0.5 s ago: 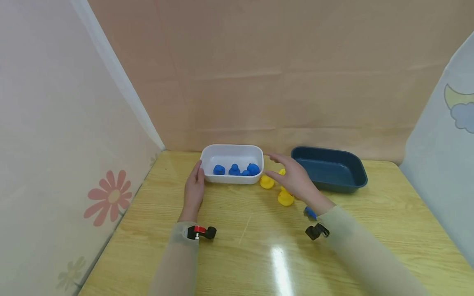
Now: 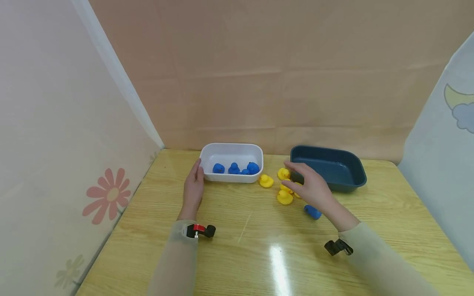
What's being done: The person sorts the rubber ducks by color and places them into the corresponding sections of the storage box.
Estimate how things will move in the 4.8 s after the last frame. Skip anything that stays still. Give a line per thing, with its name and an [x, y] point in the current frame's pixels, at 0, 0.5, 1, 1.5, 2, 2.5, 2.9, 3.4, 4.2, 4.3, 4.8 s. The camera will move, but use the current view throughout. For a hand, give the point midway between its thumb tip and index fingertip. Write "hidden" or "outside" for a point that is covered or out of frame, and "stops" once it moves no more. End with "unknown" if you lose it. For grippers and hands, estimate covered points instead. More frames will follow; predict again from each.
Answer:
blue rubber duck: [313, 212] [313, 212] [313, 212] [313, 212] [313, 212] [314, 210] [313, 210] [308, 202] [284, 182] [280, 178] [263, 165]
right hand: [289, 174] [303, 189] [315, 200] [318, 207] [317, 211] [318, 212] [317, 212] [315, 204] [292, 184] [288, 181] [270, 168]

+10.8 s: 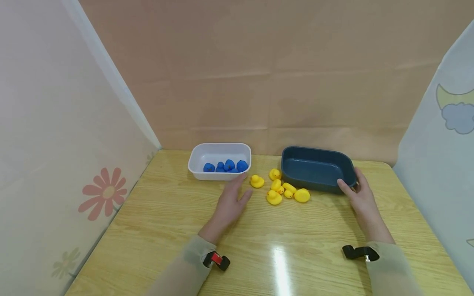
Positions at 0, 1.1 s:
left hand: [253, 182] [263, 182]

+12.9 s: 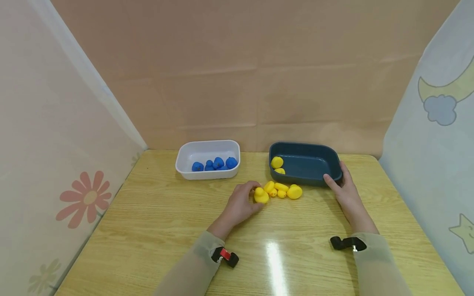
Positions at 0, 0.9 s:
yellow rubber duck: [261, 196] [267, 178]
left hand: [266, 197] [271, 181]

